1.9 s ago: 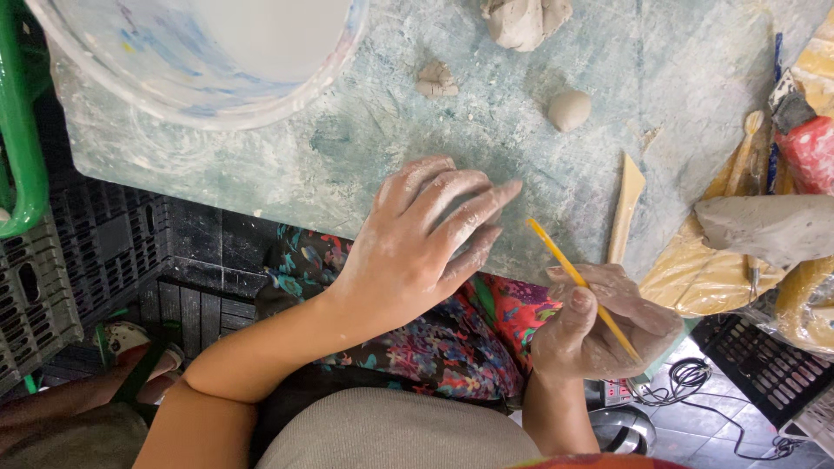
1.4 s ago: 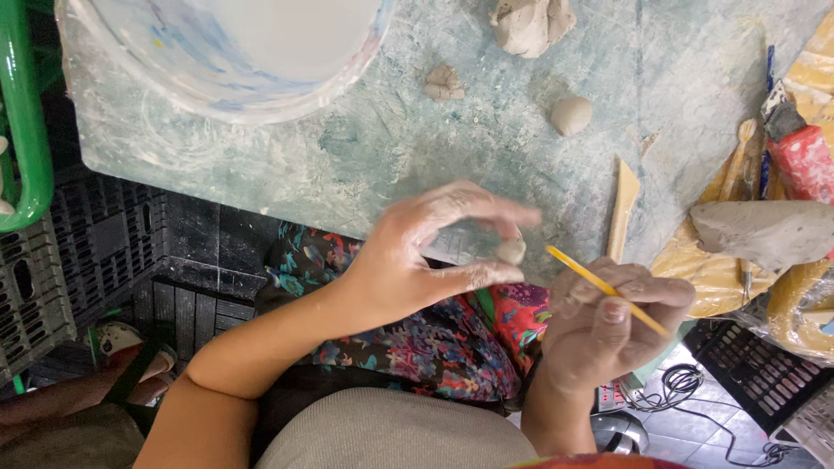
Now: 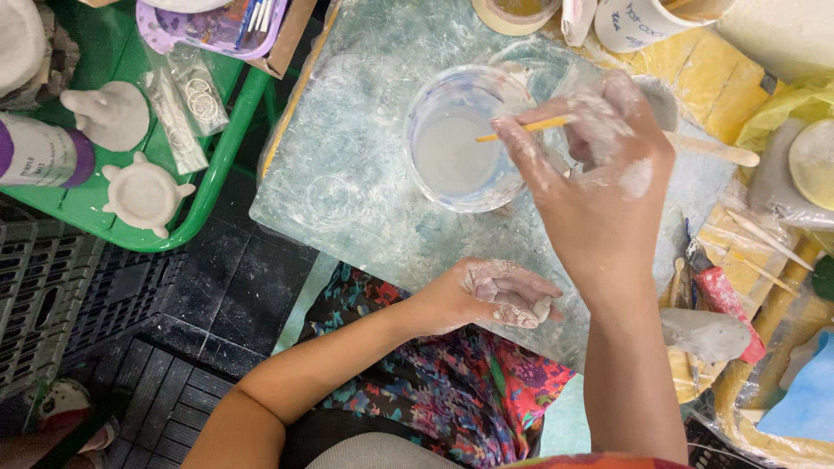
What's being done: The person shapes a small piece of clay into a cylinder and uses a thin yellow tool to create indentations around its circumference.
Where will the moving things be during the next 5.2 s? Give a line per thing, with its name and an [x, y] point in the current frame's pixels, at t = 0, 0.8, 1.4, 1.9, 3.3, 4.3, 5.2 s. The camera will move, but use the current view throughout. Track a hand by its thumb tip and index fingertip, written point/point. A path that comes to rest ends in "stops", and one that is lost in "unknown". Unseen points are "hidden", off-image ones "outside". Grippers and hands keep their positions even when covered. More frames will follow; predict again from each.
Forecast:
thin yellow brush tool: [541, 125] [613, 362] [606, 360] [606, 358] [607, 350] [609, 349] [603, 341]
left hand: [519, 318]/[552, 293] [530, 331]/[554, 297] [543, 330]/[563, 295] [542, 330]/[561, 298] [541, 328]/[561, 294] [541, 324]/[562, 291] [538, 319]/[564, 292]
right hand: [497, 133]/[530, 125] [606, 353]/[617, 351] [600, 347]/[636, 340] [599, 343]/[621, 345] [598, 335]/[619, 338] stops

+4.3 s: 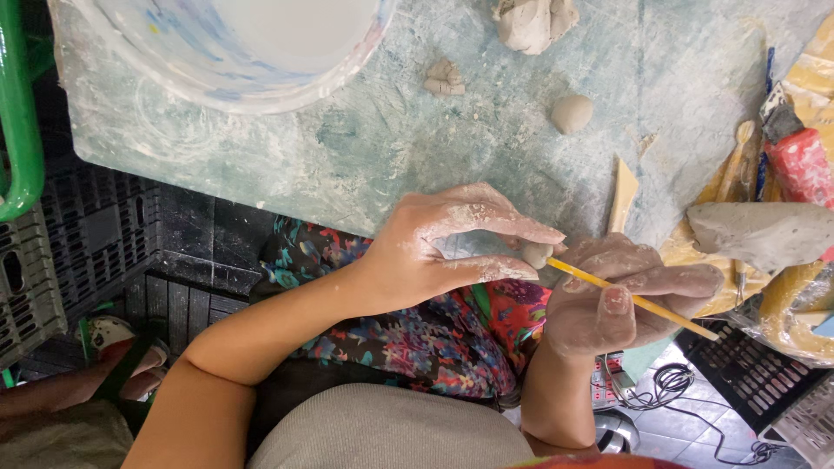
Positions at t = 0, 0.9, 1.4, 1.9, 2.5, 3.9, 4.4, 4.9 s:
small piece of grey clay: [536, 254] [537, 255] [537, 257] [535, 255] [528, 252] [527, 257] [520, 230] [514, 208]
thin yellow brush tool: [632, 298] [624, 289] [622, 287] [630, 294] [625, 292] [628, 291] [620, 312] [577, 302]
left hand: [520, 282]/[551, 233] [514, 277]/[554, 235] [509, 279]/[551, 239] [517, 285]/[546, 231] [521, 283]/[530, 236] [526, 289]/[534, 234] [497, 250]/[521, 192] [497, 241]/[506, 186]
right hand: [617, 280]/[654, 276] [617, 276]/[649, 273] [614, 275]/[645, 269] [618, 279]/[650, 272] [611, 274]/[647, 274] [619, 273]/[644, 270] [612, 291]/[646, 302] [576, 308]/[588, 305]

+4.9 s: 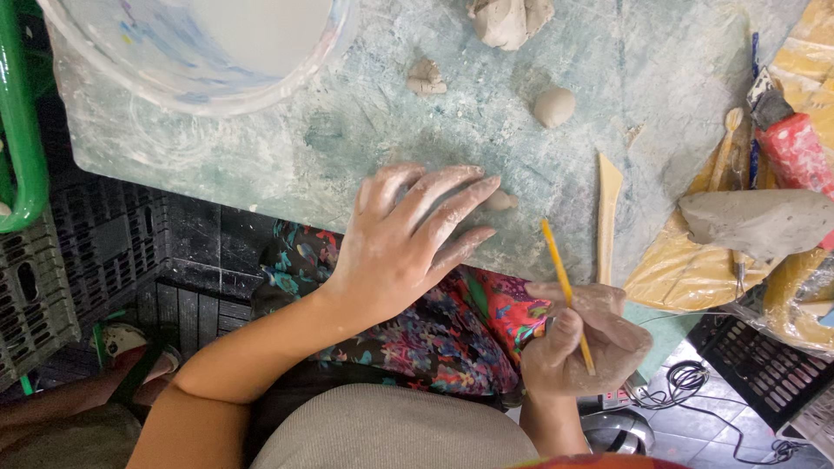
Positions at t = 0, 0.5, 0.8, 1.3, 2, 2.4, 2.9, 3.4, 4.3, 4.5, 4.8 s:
small piece of grey clay: [500, 201] [494, 211] [492, 217] [493, 214] [490, 212] [490, 212] [493, 209] [491, 207] [502, 276] [502, 275] [502, 253]
thin yellow brush tool: [568, 294] [573, 263] [583, 228] [583, 213] stops
flat wooden modeling knife: [606, 219] [596, 219] [589, 241] stops
left hand: [486, 235]/[490, 179] [485, 224]/[495, 190] [485, 232]/[488, 203] [482, 230]/[484, 201] [480, 228]/[482, 199] [481, 228]/[482, 199] [482, 228]/[484, 196] [485, 226]/[483, 195] [484, 301]/[499, 256] [487, 300]/[498, 257] [499, 284]/[500, 241]
right hand: [567, 300]/[581, 297] [563, 275]/[561, 275] [563, 246]/[600, 242] [520, 267]/[534, 265] [506, 272]/[520, 270] [501, 280]/[513, 273] [499, 271]/[516, 268] [505, 273]/[519, 269] [502, 284]/[530, 260] [502, 287]/[528, 262] [535, 267]/[570, 253]

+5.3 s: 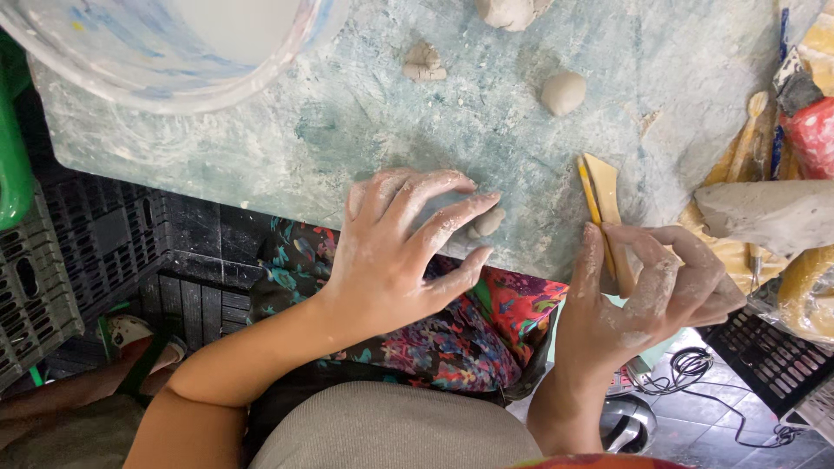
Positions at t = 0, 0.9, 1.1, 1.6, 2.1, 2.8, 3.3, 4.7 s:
small piece of grey clay: [487, 221] [515, 246] [500, 244] [484, 267] [485, 287] [502, 263] [512, 263] [511, 257]
thin yellow brush tool: [597, 219] [641, 263] [616, 302] [734, 433] outside [563, 359] [569, 352] [572, 342]
left hand: [480, 252]/[488, 195] [505, 279]/[510, 228] [500, 275]/[496, 227] [476, 288]/[482, 249] [476, 307]/[493, 271] [477, 286]/[502, 239] [495, 285]/[506, 246] [505, 272]/[512, 241]
right hand: [586, 239]/[604, 242] [638, 284]/[646, 272] [636, 321]/[635, 299] outside/[759, 344] [750, 439]/[720, 358] [573, 348]/[618, 348] [560, 346]/[602, 344] [559, 332]/[593, 329]

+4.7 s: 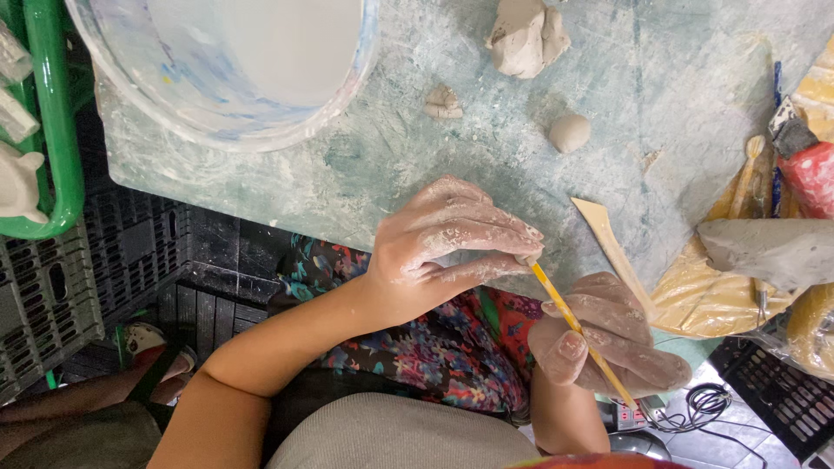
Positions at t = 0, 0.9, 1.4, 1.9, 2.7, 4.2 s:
small piece of grey clay: [526, 258] [527, 258] [513, 248] [478, 236] [496, 255] [503, 253]
thin yellow brush tool: [582, 335] [583, 335] [691, 311] outside [609, 302] [607, 288]
left hand: [520, 272]/[529, 242] [518, 268]/[529, 242] [499, 266]/[502, 225] [472, 259]/[481, 219] [476, 279]/[496, 231] [480, 270]/[504, 229]
right hand: [569, 333]/[601, 332] [571, 335]/[602, 334] [652, 309]/[749, 308] outside [620, 305]/[628, 299] [610, 286]/[624, 284]

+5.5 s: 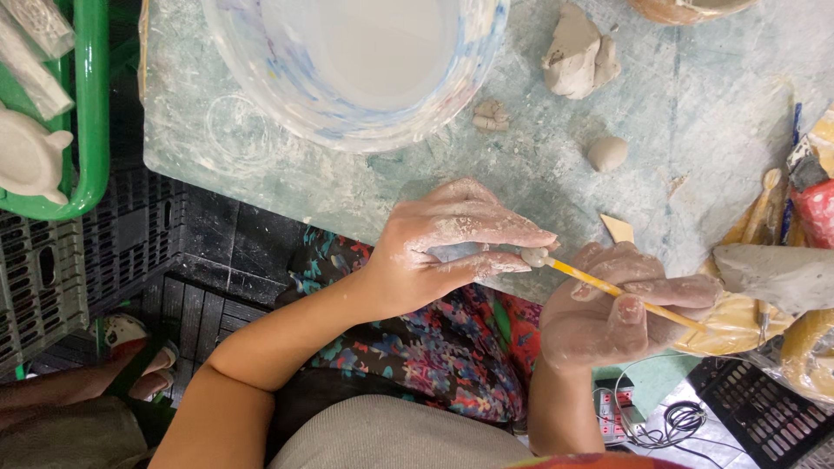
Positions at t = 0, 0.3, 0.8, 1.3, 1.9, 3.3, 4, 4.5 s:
small piece of grey clay: [534, 255] [534, 256] [534, 255] [535, 257] [530, 252] [527, 244] [526, 234] [525, 230]
thin yellow brush tool: [625, 296] [625, 296] [622, 296] [624, 298] [613, 313] [621, 322] [604, 319] [572, 302]
left hand: [507, 270]/[537, 233] [510, 272]/[538, 234] [509, 272]/[536, 233] [511, 278]/[536, 233] [523, 277]/[530, 239] [513, 264]/[534, 220] [506, 261]/[535, 220] [514, 248]/[528, 219]
right hand: [634, 293]/[648, 293] [631, 290]/[644, 290] [629, 298]/[661, 284] [627, 297]/[652, 289] [619, 301]/[656, 298] [626, 314]/[671, 321] [609, 312]/[640, 315] [568, 279]/[554, 285]

